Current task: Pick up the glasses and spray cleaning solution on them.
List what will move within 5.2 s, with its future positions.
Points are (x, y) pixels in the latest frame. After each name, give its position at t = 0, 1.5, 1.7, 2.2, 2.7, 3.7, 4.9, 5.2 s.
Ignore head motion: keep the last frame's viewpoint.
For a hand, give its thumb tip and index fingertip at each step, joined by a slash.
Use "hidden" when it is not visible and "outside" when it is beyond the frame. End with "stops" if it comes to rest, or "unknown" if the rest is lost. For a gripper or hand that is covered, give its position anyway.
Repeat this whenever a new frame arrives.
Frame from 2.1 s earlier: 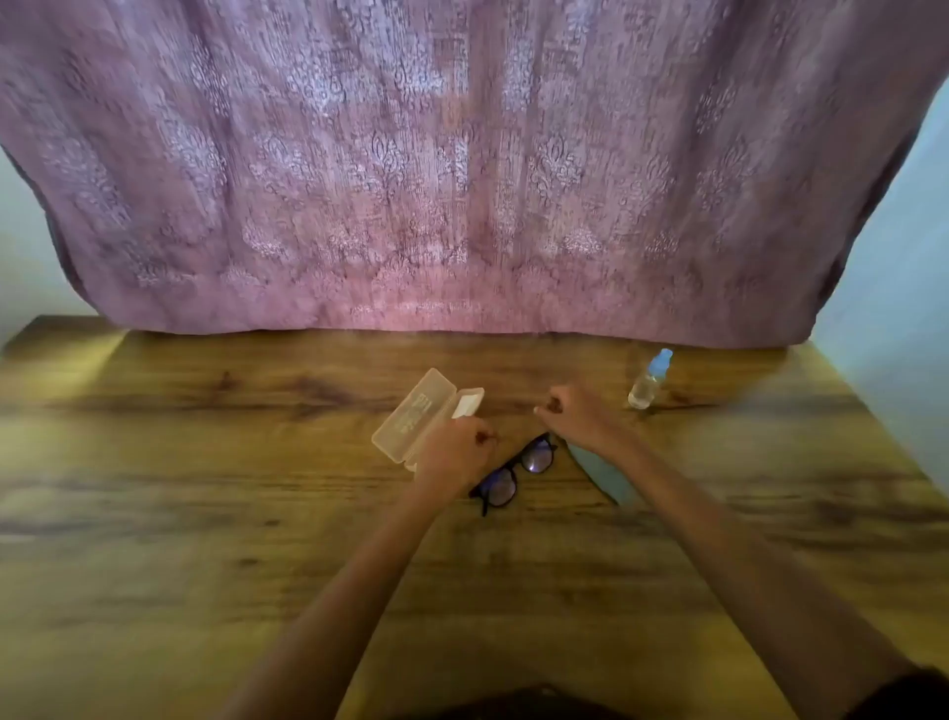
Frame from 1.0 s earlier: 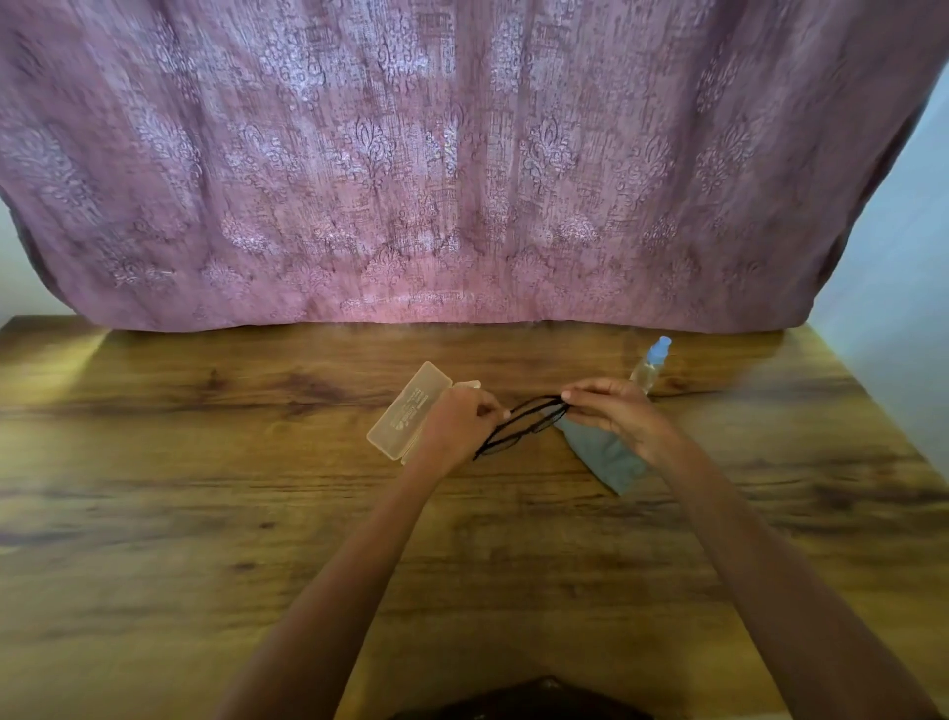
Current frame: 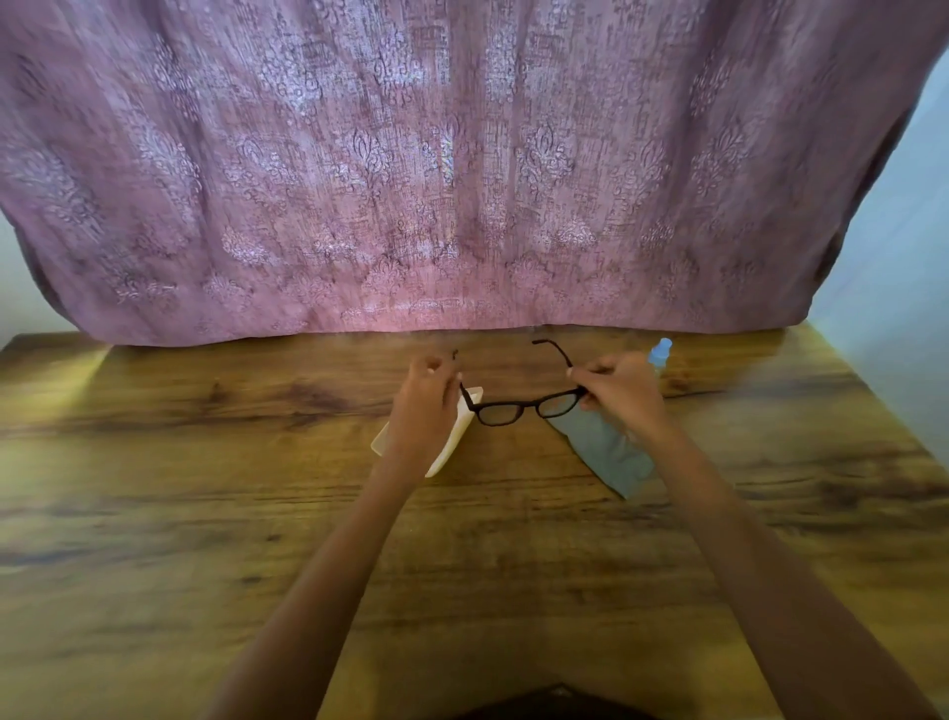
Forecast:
black-framed glasses: (529, 407) (546, 335) (538, 338) (526, 346) (525, 348) (530, 351) stops
small clear spray bottle with blue top: (654, 365) (636, 357) (602, 352) (549, 367) (535, 374) (533, 370) (585, 346) (586, 349)
left hand: (453, 378)/(455, 368) (477, 364)/(485, 350) (471, 367)/(477, 357) (462, 375)/(465, 355) (463, 376)/(467, 358) (466, 381)/(470, 364) (460, 385)/(462, 366) (459, 386)/(463, 367)
right hand: (570, 371)/(573, 379) (638, 346)/(654, 315) (604, 350)/(598, 304) (531, 371)/(542, 328) (518, 389)/(512, 342) (517, 399)/(515, 337) (568, 375)/(576, 318) (569, 378)/(577, 328)

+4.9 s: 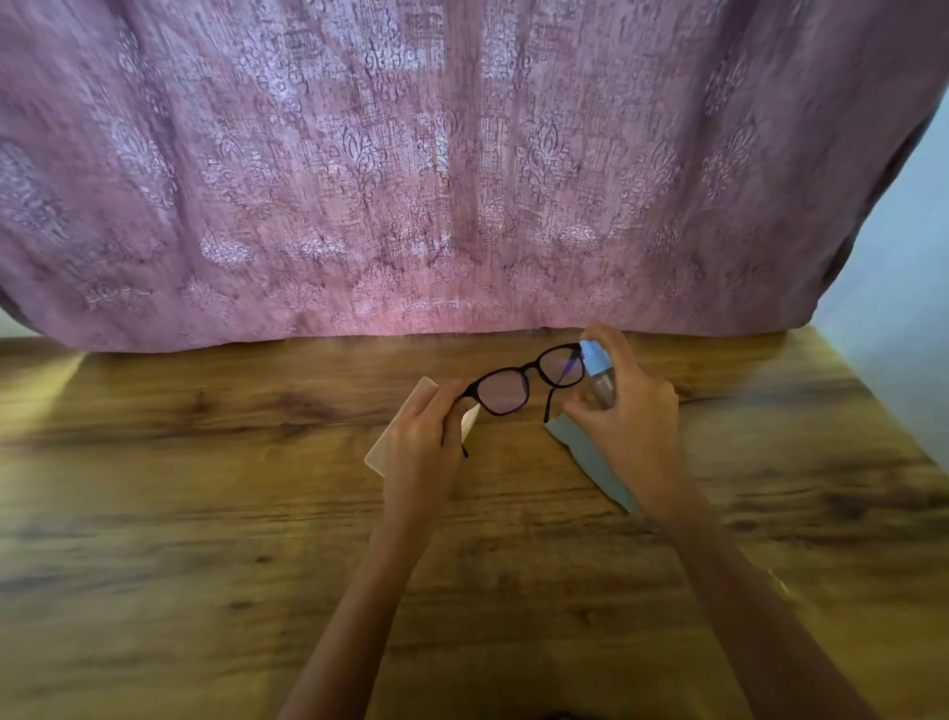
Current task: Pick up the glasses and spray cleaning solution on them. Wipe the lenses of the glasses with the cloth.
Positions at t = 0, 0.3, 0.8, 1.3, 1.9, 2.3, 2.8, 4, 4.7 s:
small clear spray bottle with blue top: (599, 373) (600, 376) (651, 386) (655, 404) stops
grey-green cleaning cloth: (593, 463) (593, 463) (593, 463) (593, 463) (600, 453) (601, 473) (539, 441) (531, 437) (552, 444)
left hand: (459, 401)/(461, 381) (458, 402)/(462, 382) (466, 405)/(472, 391) (469, 411)/(475, 391) (471, 414)/(475, 397) (472, 416)/(476, 400) (480, 419)/(484, 408) (475, 421)/(484, 407) (467, 416)/(476, 403)
right hand: (573, 390)/(582, 331) (574, 393)/(583, 341) (633, 385)/(655, 363) (634, 407)/(650, 402) (622, 470)/(634, 470) (583, 416)/(595, 416) (535, 414)/(538, 393) (528, 414)/(525, 387) (537, 427)/(530, 398)

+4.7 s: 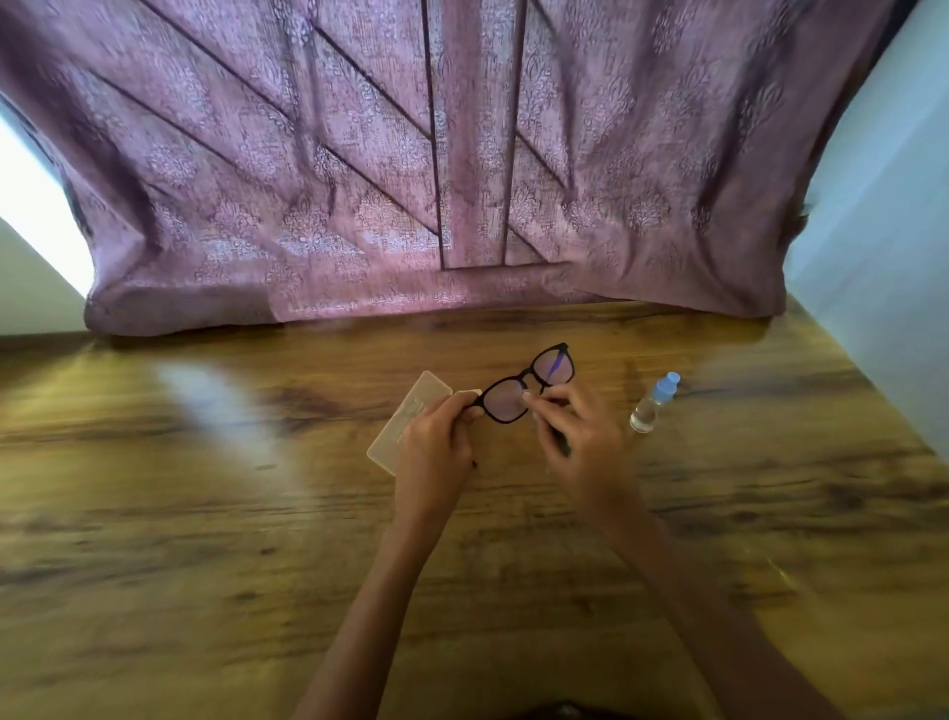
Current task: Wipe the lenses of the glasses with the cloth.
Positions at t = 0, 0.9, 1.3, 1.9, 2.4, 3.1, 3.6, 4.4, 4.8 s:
black-framed glasses: (529, 379) (534, 380) (535, 381) (532, 378) (529, 378) (531, 380) (529, 376) (516, 394) (517, 393)
grey-green cleaning cloth: (552, 432) hidden hidden hidden hidden hidden hidden (568, 401) (561, 405)
left hand: (468, 408)/(476, 395) (472, 412)/(480, 396) (474, 412)/(480, 396) (469, 408)/(479, 394) (463, 410)/(475, 395) (464, 412)/(476, 393) (463, 411)/(477, 391) (488, 379)/(506, 395) (511, 379)/(511, 407)
right hand: (537, 419)/(531, 390) (510, 429)/(499, 398) (521, 417)/(511, 389) (540, 429)/(531, 397) (533, 435)/(520, 399) (541, 421)/(530, 388) (540, 422)/(532, 388) (562, 375)/(560, 359) (560, 375)/(560, 354)

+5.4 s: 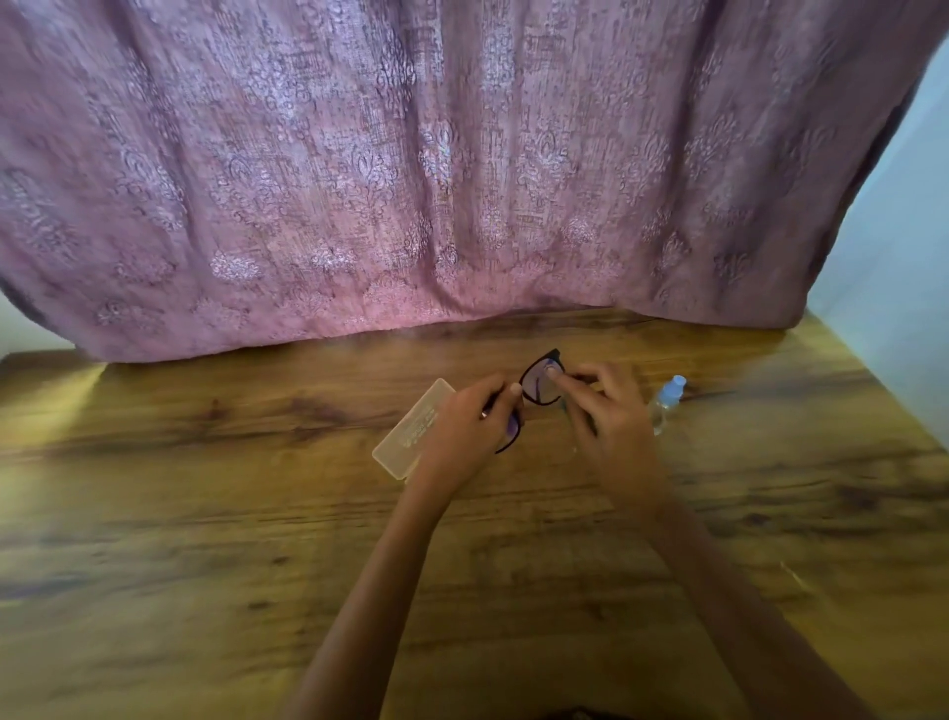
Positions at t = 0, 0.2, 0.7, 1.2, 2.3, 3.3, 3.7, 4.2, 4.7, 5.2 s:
right hand: (569, 393)/(557, 365) (562, 409)/(549, 380) (579, 384)/(566, 360) (579, 379)/(565, 350) (569, 394)/(558, 368) (564, 400)/(547, 368) (561, 393)/(544, 368) (580, 386)/(562, 354) (564, 412)/(548, 385) (569, 405)/(552, 377)

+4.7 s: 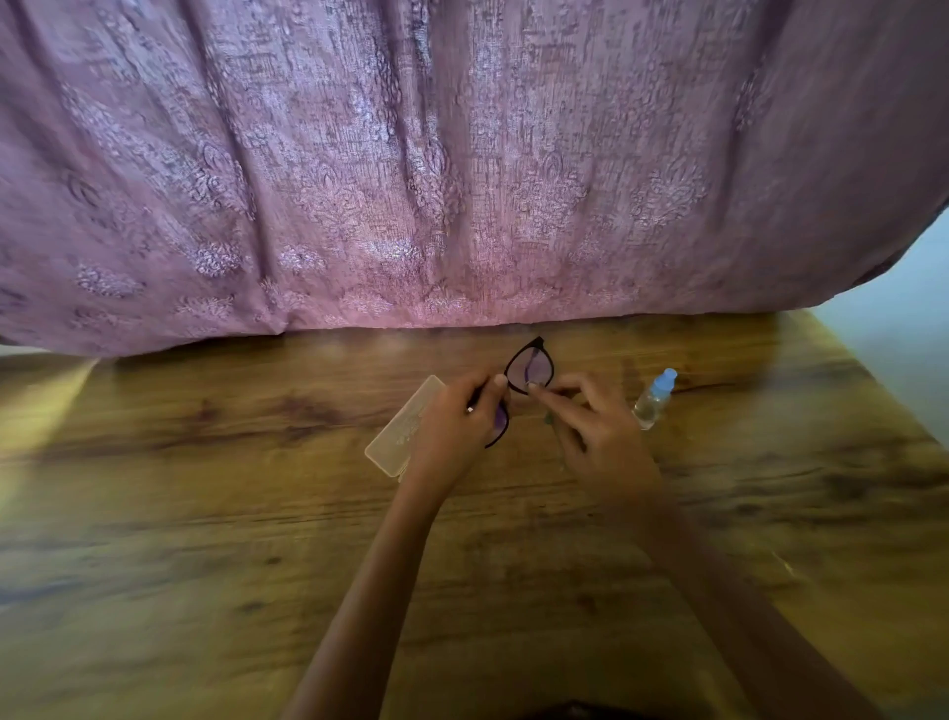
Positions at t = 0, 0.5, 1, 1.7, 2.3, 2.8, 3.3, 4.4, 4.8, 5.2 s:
grey-green cleaning cloth: (552, 416) (560, 410) (557, 402) (554, 392) (558, 390) (538, 412) (538, 414) (576, 424) (573, 451) (576, 460)
right hand: (555, 407)/(539, 380) (561, 400)/(543, 372) (551, 397)/(534, 368) (560, 381)/(544, 354) (568, 375)/(551, 349) (545, 404)/(527, 374) (542, 402)/(528, 375) (584, 403)/(568, 387) (576, 443)/(565, 427) (569, 358)/(577, 321)

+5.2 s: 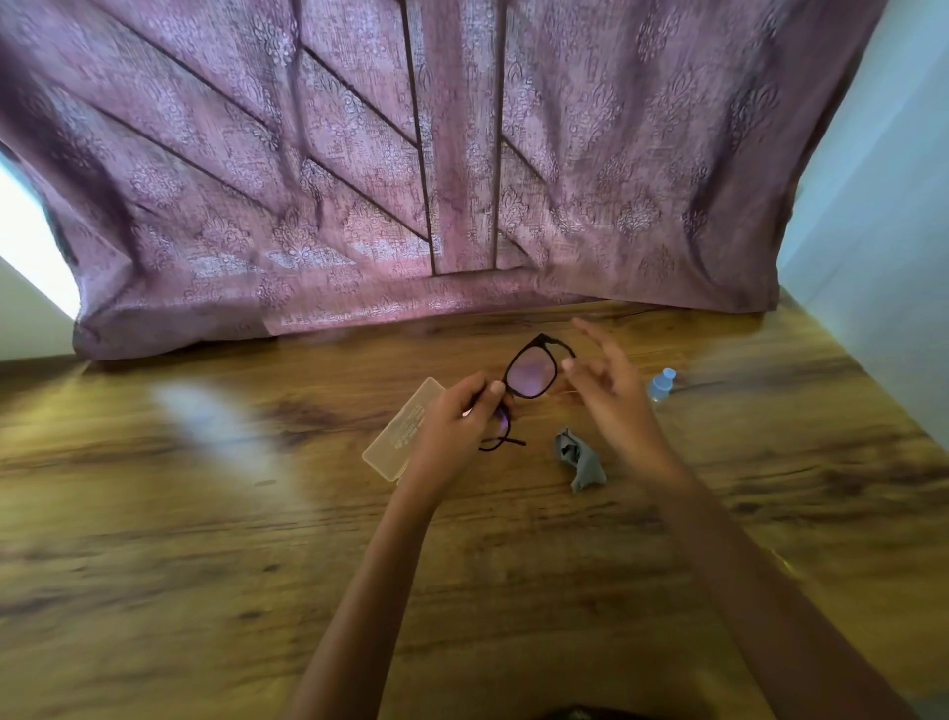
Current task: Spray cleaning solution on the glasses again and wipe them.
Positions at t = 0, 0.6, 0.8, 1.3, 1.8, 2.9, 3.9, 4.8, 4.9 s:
small clear spray bottle with blue top: (655, 395) (655, 395) (655, 395) (655, 395) (652, 402) (537, 423) (532, 426) (572, 407) (577, 406)
left hand: (496, 383)/(511, 408) (507, 382)/(504, 365) (499, 388)/(497, 382) (471, 377)/(468, 378) (457, 390)/(459, 391) (453, 419)/(469, 403) (460, 422)/(469, 408) stops
right hand: (568, 359)/(575, 322) (533, 361)/(515, 336) (522, 367)/(506, 343) (552, 381)/(559, 351) (635, 401)/(671, 375) (516, 418)/(517, 381) (509, 445)/(514, 379) (542, 434)/(555, 364) (549, 430)/(560, 365)

